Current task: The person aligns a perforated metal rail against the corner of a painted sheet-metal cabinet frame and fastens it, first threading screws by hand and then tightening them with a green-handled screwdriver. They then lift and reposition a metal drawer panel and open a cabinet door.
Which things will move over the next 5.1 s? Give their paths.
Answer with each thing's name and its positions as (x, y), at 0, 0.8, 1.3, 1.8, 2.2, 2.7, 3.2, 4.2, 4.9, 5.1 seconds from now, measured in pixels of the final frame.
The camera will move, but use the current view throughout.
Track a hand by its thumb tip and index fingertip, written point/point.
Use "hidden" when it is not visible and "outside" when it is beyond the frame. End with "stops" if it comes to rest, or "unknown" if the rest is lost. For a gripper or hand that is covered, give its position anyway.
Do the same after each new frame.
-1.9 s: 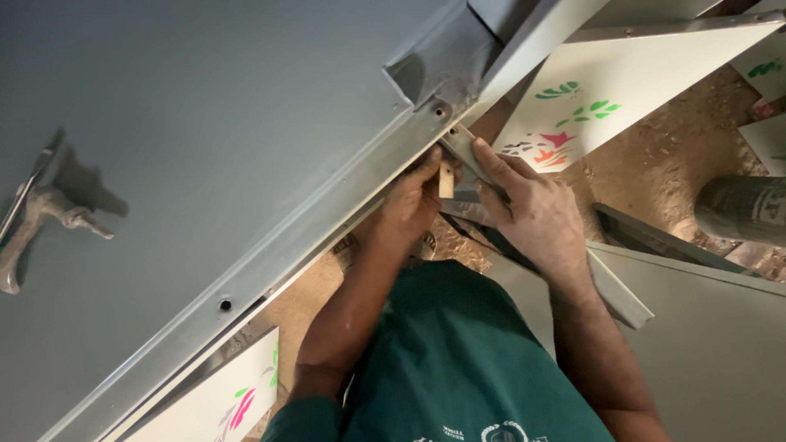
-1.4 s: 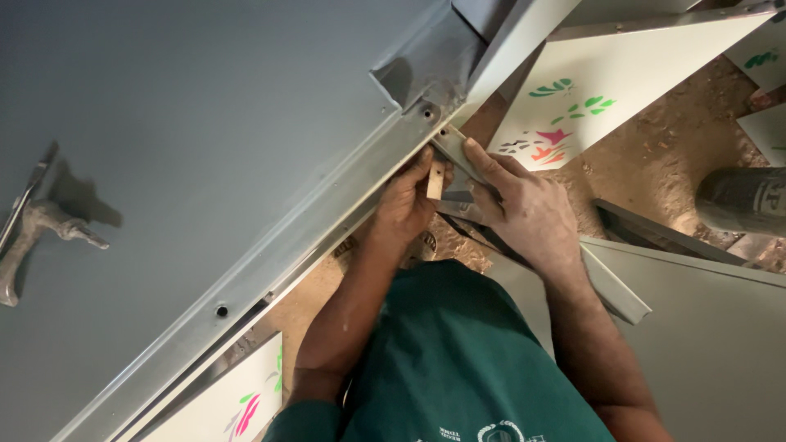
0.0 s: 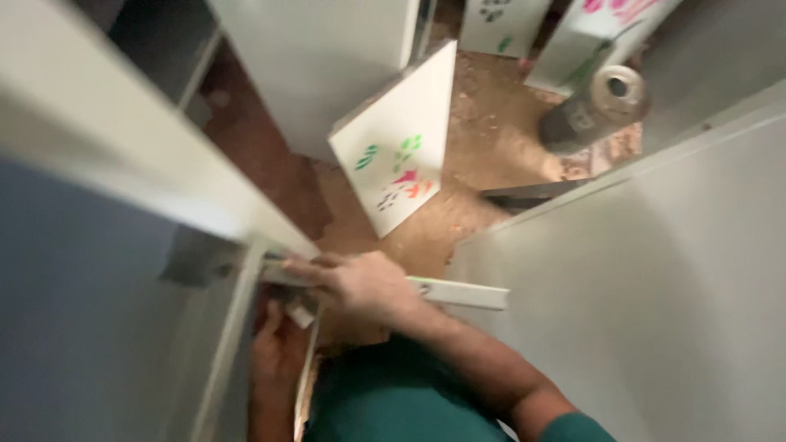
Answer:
grey metal cabinet door with perforated edge rail: (393, 286) (401, 273) (386, 273) (387, 270) (386, 272) (387, 272) (387, 271) stops
small flat metal strip with hole: (300, 313) (330, 285) (308, 298) (305, 294) (301, 291) (312, 294) (317, 277) (313, 275) hidden hidden
left hand: (271, 307)/(274, 281) (305, 283)/(296, 260) (283, 281)/(292, 270) (282, 261)/(286, 261) (286, 272)/(286, 264) (294, 284)/(288, 266) (294, 276)/(283, 259) (291, 265)/(287, 250) (289, 269)/(282, 254) (284, 272)/(284, 256)
right hand: (316, 301)/(291, 268) (323, 282)/(306, 242) (322, 278)/(299, 240) (323, 275)/(301, 236) (322, 276)/(295, 238) (321, 282)/(296, 240) (321, 283)/(298, 241) (325, 277)/(291, 241) (318, 280)/(287, 244) (318, 283)/(289, 242)

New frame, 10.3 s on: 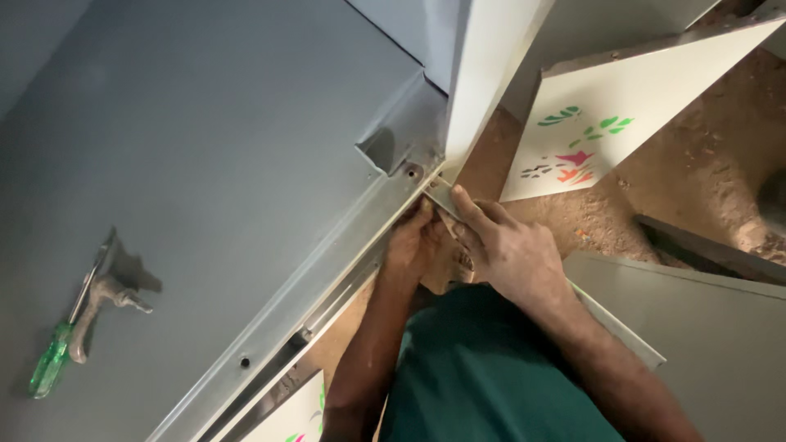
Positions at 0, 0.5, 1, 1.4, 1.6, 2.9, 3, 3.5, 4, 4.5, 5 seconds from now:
grey metal cabinet door with perforated edge rail: (543, 273) (534, 272) (537, 266) (539, 263) (539, 262) (533, 275) (531, 279) (535, 270) (550, 258) (533, 276) (533, 276)
small flat metal strip with hole: (447, 223) (431, 215) hidden hidden hidden hidden hidden hidden hidden hidden hidden
left hand: (428, 202)/(433, 186) (411, 203)/(407, 197) (433, 206)/(435, 197) (420, 195)/(415, 179) (419, 194)/(419, 180) (409, 201)/(411, 182) (411, 194)/(418, 181) (409, 198)/(410, 185) (442, 201)/(447, 183) (439, 204)/(438, 186) (423, 224)/(424, 194)
right hand: (457, 233)/(457, 189) (447, 228)/(458, 192) (444, 215)/(459, 186) (440, 215)/(457, 186) (443, 215)/(459, 186) (443, 232)/(455, 205) (443, 232)/(454, 209) (463, 246)/(482, 214) (475, 239)/(496, 208) (445, 297)/(453, 283) (419, 281)/(420, 272)

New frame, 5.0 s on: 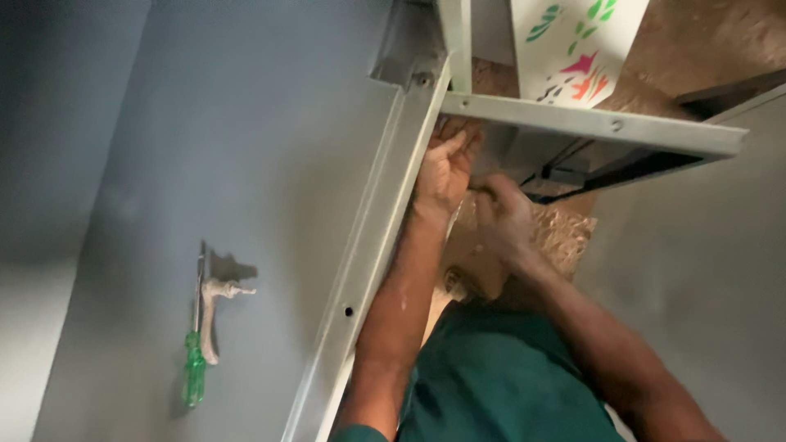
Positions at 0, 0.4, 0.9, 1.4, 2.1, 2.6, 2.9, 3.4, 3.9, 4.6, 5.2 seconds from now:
left hand: (461, 134)/(451, 106) (457, 142)/(446, 110) (380, 225)/(365, 220) (376, 212)/(368, 205) (384, 211)/(386, 203) (389, 221)/(380, 207) (391, 215)/(377, 204) (393, 225)/(384, 217) (383, 247)/(376, 241) (384, 182)/(377, 175) (383, 193)/(378, 187)
right hand: (480, 192)/(477, 183) (501, 201)/(500, 190) (432, 220)/(429, 190) (416, 222)/(409, 192) (384, 191)/(378, 165) (390, 189)/(379, 170) (389, 189)/(381, 171) (405, 183)/(402, 171) (412, 207)/(406, 191) (423, 214)/(408, 196) (442, 210)/(433, 184)

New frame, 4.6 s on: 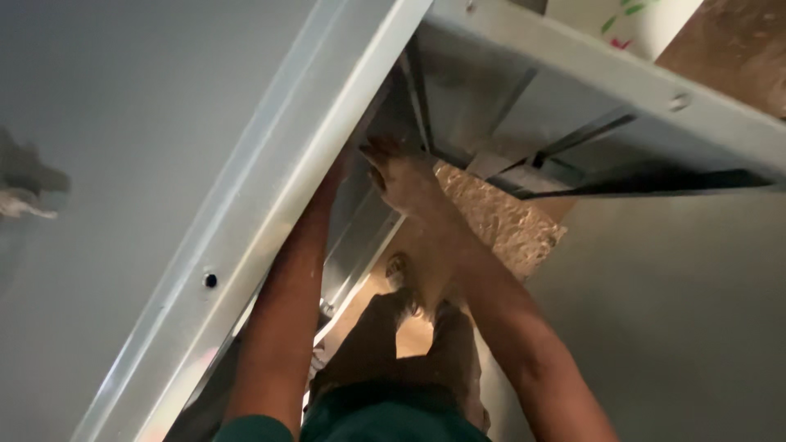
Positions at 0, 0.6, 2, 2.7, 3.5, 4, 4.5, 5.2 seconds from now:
grey metal cabinet door with perforated edge rail: (602, 104) (602, 104) (602, 104) (602, 104) (602, 104) (620, 75) (632, 65) (640, 68)
left hand: (324, 107)/(320, 97) (325, 123)/(321, 115) (231, 63)/(227, 57) (293, 61)/(289, 56) (472, 161)/(474, 129) (477, 39)/(496, 16) (489, 31)/(496, 25) (493, 10)/(510, 7)
right hand: (364, 161)/(351, 132) (392, 164)/(388, 128) (317, 41)/(316, 6) (335, 54)/(339, 36) (514, 134)/(515, 123) (504, 5)/outside outside outside

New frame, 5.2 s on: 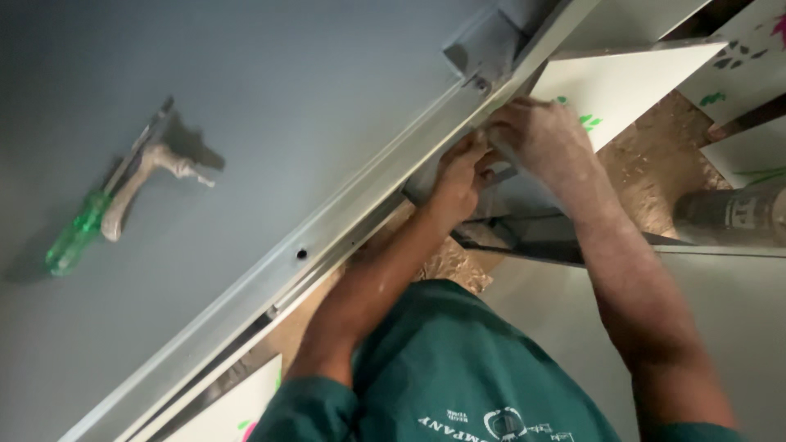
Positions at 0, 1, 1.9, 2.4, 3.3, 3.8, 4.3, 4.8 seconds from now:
grey metal cabinet door with perforated edge rail: (559, 206) (551, 208) (548, 201) (547, 200) (558, 203) (556, 174) (561, 187) (537, 173)
left hand: (479, 134)/(489, 135) (478, 128)/(490, 130) (471, 128)/(482, 131) (472, 125)/(486, 130) (473, 138)/(479, 132) (485, 120)/(496, 118) (486, 145)/(493, 123) (489, 137)/(499, 127)
right hand: (489, 134)/(491, 125) (493, 132)/(500, 123) (485, 124)/(491, 121) (487, 128)/(492, 119) (486, 135)/(490, 113) (493, 125)/(490, 113) (495, 130)/(491, 108) (183, 163)/(155, 146)

